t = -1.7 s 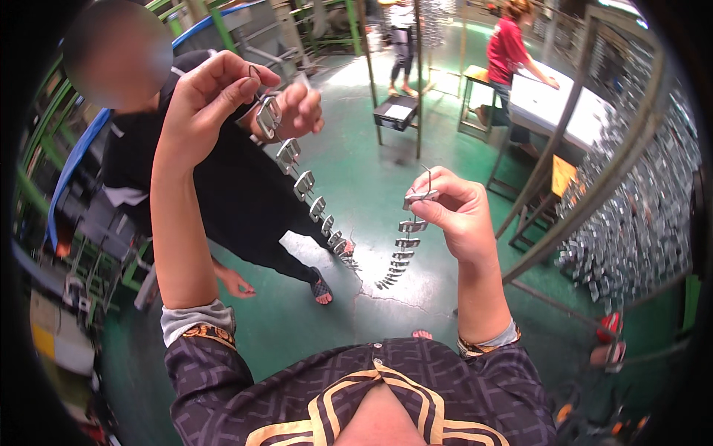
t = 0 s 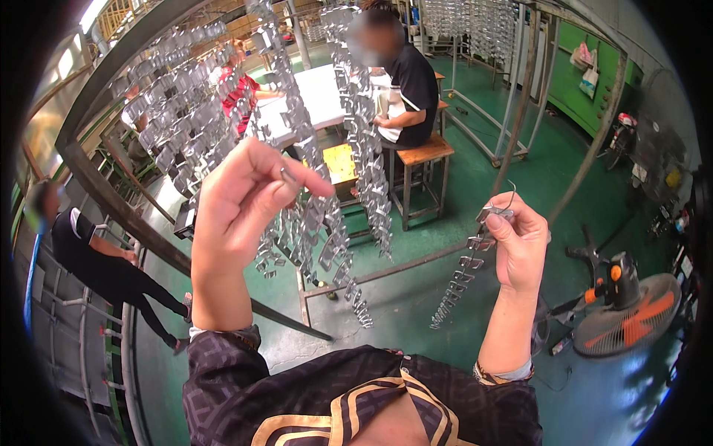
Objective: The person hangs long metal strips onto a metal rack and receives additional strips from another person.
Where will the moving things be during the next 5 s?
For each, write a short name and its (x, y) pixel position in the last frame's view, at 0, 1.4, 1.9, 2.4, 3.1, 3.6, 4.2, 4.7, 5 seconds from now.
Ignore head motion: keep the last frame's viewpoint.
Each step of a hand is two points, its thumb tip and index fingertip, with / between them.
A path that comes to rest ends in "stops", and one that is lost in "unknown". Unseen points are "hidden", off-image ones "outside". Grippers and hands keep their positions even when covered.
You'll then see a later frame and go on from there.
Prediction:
wire strip of metal buckles: (466, 273) (394, 87) (393, 72) (396, 66) (357, 75) (442, 50) stops
wire strip of metal buckles: (335, 254) (429, 203) (428, 206) (420, 205) (413, 206) (433, 150) (441, 150) (413, 118) (410, 109)
left hand: (290, 179)/(279, 186) (385, 116)/(387, 127) (379, 126)/(375, 142) (364, 151)/(366, 161) (358, 145)/(358, 156) (414, 83)/(418, 84) (427, 78)/(423, 80) (436, 88)/(417, 74) (419, 140)/(403, 119)
right hand: (485, 220)/(492, 212) outside outside outside outside (447, 67)/(440, 54) (427, 100)/(426, 93) (413, 45)/(405, 46) (406, 18)/(399, 21)

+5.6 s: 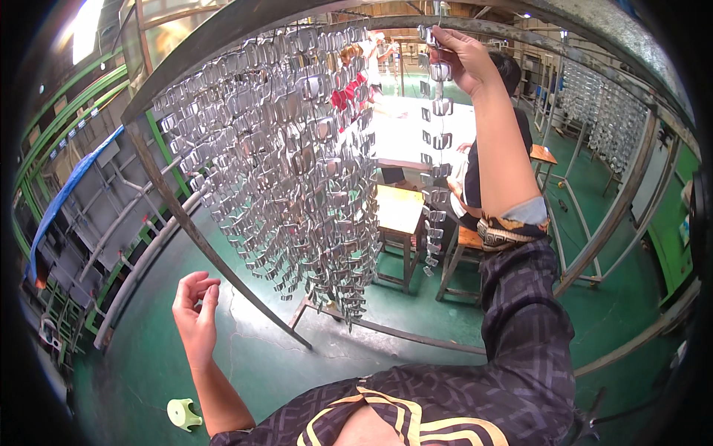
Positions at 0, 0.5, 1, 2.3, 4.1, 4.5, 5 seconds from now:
wire strip of metal buckles: (438, 167) (426, 151) (425, 152) (426, 150) hidden hidden hidden
wire strip of metal buckles: hidden hidden hidden hidden (136, 242) (136, 242) (136, 318)
left hand: (213, 288)/(206, 276) (193, 309)/(188, 304) (194, 317)/(189, 312) (304, 362)/(302, 362) (290, 404)/(288, 405) (161, 348)/(162, 349) (84, 282)/(83, 285)
right hand: (437, 28)/(431, 33) (422, 22)/(414, 25) (428, 28)/(423, 29) outside unknown

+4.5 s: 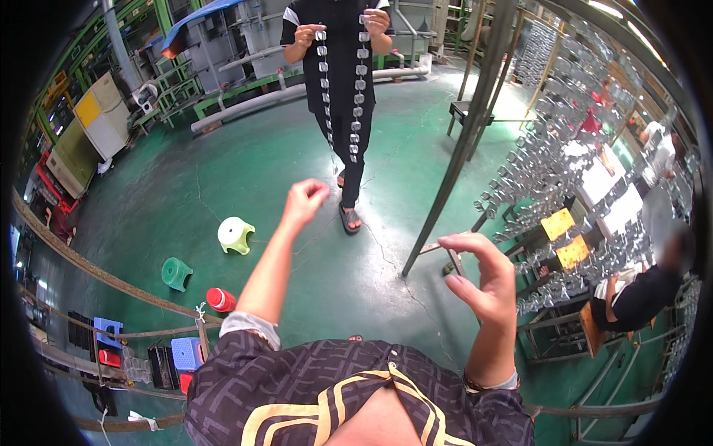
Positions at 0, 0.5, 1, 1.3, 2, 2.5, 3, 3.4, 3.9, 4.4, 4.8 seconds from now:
wire strip of metal buckles: (325, 89) (294, 133) (271, 152) (277, 174) (371, 225) (488, 261) (584, 336) (622, 338) (648, 293) (649, 257) (650, 249)
wire strip of metal buckles: (360, 87) (360, 87) (360, 87) (360, 87) (337, 148) (372, 164) (467, 236) (565, 301) (609, 367) (602, 368) (603, 358)
left hand: (326, 191)/(326, 193) (285, 61)/(276, 63) (250, 77)/(252, 83) (262, 104)/(259, 107) (327, 66)/(331, 62) (343, 27)/(343, 31) (464, 42)/(457, 49) (607, 146)/(597, 148) (665, 271)/(662, 267) (637, 288)/(636, 289) (628, 286)/(627, 287)
right hand: (451, 282)/(453, 245) (321, 186)/(323, 167) (279, 139)/(286, 117) (269, 135)/(262, 125) (373, 180)/(376, 174) (528, 236)/(531, 229) (634, 306)/(633, 297) (671, 306)/(669, 303) unknown

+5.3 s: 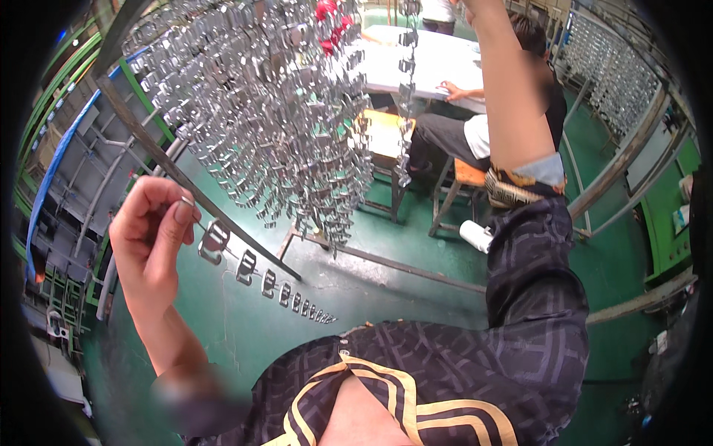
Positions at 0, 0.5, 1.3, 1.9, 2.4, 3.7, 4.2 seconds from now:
wire strip of metal buckles: (407, 89) (407, 96) (407, 114) (407, 114) (407, 114) hidden hidden
wire strip of metal buckles: (267, 282) (345, 242) (359, 253) (404, 152) (397, 70) (404, 98) hidden
left hand: (182, 204)/(182, 204) (286, 181)/(288, 177) (340, 177)/(337, 177) (265, 213)/(258, 197) (183, 296)/(178, 292) (218, 347)/(213, 347) (206, 342)/(200, 341)
right hand: outside (310, 253)/(337, 199) (347, 203)/(359, 197) (406, 52)/(408, 52) outside outside (418, 105)/(407, 94)

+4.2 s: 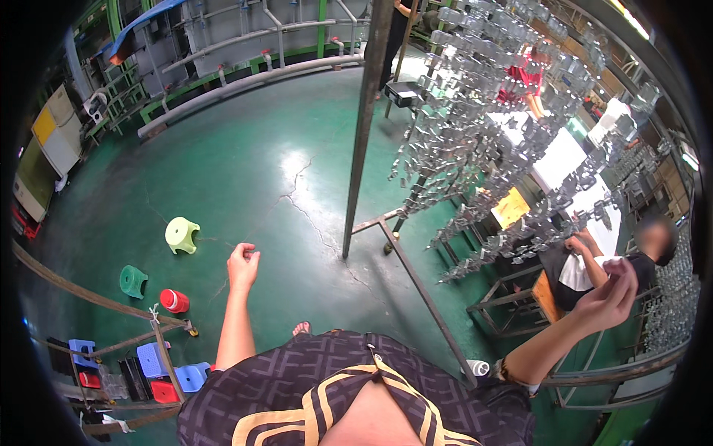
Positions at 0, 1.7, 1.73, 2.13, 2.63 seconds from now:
wire strip of metal buckles: hidden (246, 62) (245, 63) (231, 73) (219, 65)
left hand: (256, 254)/(250, 249) (243, 19)/(238, 20) (243, 17)/(237, 19) (229, 24)/(228, 26) (219, 28)/(218, 31)
right hand: (624, 271)/(623, 257) (256, 91)/(259, 89) (254, 90)/(257, 87) (232, 74)/(236, 71) (221, 47)/(225, 41)

